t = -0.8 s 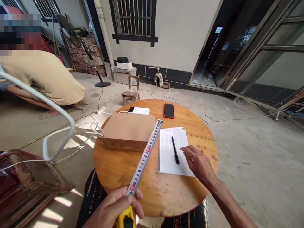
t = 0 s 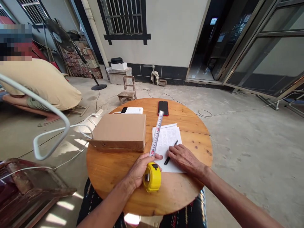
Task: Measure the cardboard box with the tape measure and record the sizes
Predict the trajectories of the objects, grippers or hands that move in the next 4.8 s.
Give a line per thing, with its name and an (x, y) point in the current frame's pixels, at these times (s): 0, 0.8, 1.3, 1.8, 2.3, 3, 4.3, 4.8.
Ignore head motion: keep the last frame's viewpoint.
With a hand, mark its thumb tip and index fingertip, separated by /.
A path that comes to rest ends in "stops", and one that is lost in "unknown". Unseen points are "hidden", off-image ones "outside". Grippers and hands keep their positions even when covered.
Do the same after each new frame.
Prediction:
yellow tape measure: (152, 177) (151, 172) stops
black pen: (171, 153) (185, 146) (178, 146) (176, 147) (175, 147) (178, 147) (176, 147) (179, 147)
right hand: (172, 155)/(171, 156) (175, 145)/(175, 146) (168, 146)/(168, 149) (166, 147)/(166, 150) (166, 147)/(165, 150) (167, 147)/(167, 150) stops

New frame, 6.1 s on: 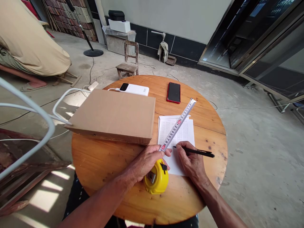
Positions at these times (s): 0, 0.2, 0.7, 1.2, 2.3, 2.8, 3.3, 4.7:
black pen: (194, 151) (195, 151) (196, 151) (196, 151) (198, 150) (196, 150) (197, 151) (181, 153)
right hand: (178, 147)/(177, 150) (178, 146)/(177, 150) (180, 146)/(178, 149) (180, 146)/(178, 149) (181, 145)/(180, 149) (180, 146)/(179, 149) (181, 146)/(179, 150) (205, 159)/(197, 149)

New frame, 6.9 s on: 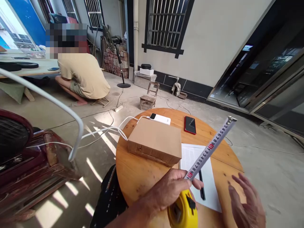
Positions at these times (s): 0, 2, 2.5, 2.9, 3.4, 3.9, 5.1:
brown cardboard box: (155, 142) (164, 150) (161, 160) (160, 162) (159, 160) (159, 159) (162, 137)
yellow tape measure: (183, 210) (111, 227) outside outside outside outside hidden
left hand: (192, 182)/(200, 188) (120, 198)/(129, 202) (135, 199)/(145, 207) unknown
right hand: (231, 185)/(231, 176) (173, 142)/(175, 133) (169, 157)/(178, 138) (169, 160)/(178, 140) (168, 156)/(177, 138) (168, 156)/(176, 137) (176, 131)/(173, 130)

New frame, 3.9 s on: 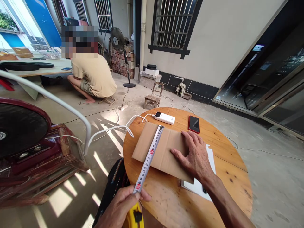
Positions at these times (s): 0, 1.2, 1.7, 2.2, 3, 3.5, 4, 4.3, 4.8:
brown cardboard box: (164, 152) (167, 133) (164, 134) (163, 134) (163, 133) (163, 133) (165, 134) (163, 135) (161, 153)
yellow tape measure: (135, 216) hidden hidden (135, 200) (143, 194) (144, 193) (137, 176) (133, 166) hidden
right hand: (173, 149)/(181, 133) (181, 127)/(178, 126) (179, 122)/(177, 127) (178, 120)/(177, 127) unknown

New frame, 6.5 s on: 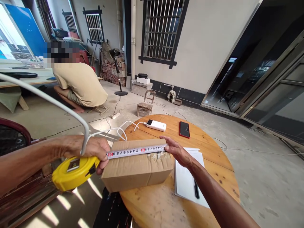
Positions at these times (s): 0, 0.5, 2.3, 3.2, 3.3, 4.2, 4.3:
brown cardboard box: (139, 165) (139, 164) (152, 148) (148, 143) stops
yellow tape measure: hidden hidden hidden outside outside (175, 215) (176, 215)
black pen: (196, 186) (196, 186) (196, 186) (196, 180) (196, 181) (239, 190) (239, 191)
right hand: (166, 148)/(161, 137) (165, 150)/(158, 140) (172, 166)/(173, 156) (204, 188)/(194, 185) (203, 188)/(195, 187) (234, 187)/(229, 188) (235, 184)/(231, 190)

